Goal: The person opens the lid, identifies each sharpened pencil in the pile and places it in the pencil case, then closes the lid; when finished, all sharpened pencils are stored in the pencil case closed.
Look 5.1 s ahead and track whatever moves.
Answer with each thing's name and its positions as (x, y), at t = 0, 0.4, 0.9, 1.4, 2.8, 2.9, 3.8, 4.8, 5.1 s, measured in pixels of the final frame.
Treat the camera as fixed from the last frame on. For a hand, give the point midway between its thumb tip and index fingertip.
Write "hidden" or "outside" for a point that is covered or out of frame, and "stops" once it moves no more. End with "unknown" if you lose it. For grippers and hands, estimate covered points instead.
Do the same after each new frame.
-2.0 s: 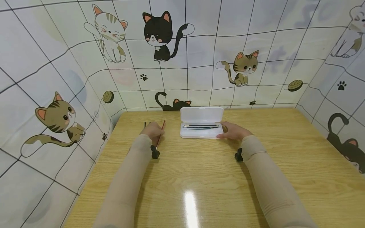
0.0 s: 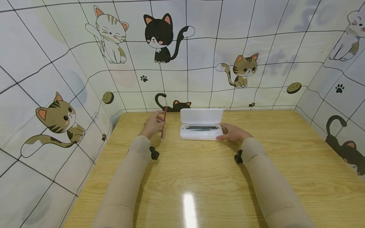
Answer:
red pencil: (164, 121) (165, 120) (166, 117) (168, 114) (176, 112) (176, 111) (183, 113) (186, 114) (187, 114)
left hand: (168, 117) (169, 116) (170, 113) (171, 111) (179, 109) (179, 109) (186, 111) (189, 113) (190, 114)

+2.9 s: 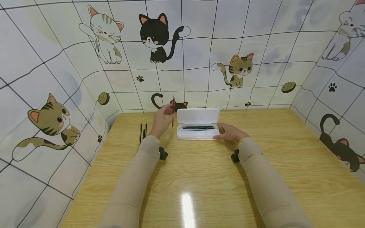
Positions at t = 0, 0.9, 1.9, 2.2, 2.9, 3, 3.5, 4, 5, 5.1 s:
red pencil: (173, 111) (180, 113) (182, 114) (183, 114) (188, 116) (188, 116) (193, 118) (198, 130) stops
left hand: (176, 109) (183, 111) (186, 113) (187, 114) (190, 117) (191, 117) (195, 120) (197, 122) (187, 112) (187, 112)

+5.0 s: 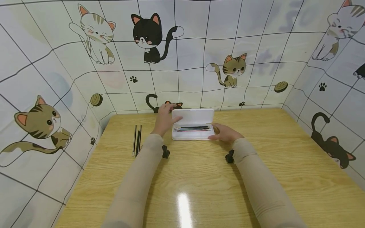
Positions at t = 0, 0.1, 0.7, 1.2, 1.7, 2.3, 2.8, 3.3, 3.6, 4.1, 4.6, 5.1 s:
left hand: (182, 112) (182, 113) (180, 114) (178, 115) (179, 115) (177, 116) (177, 121) (177, 124) (178, 126) (177, 127) (178, 129) (178, 129)

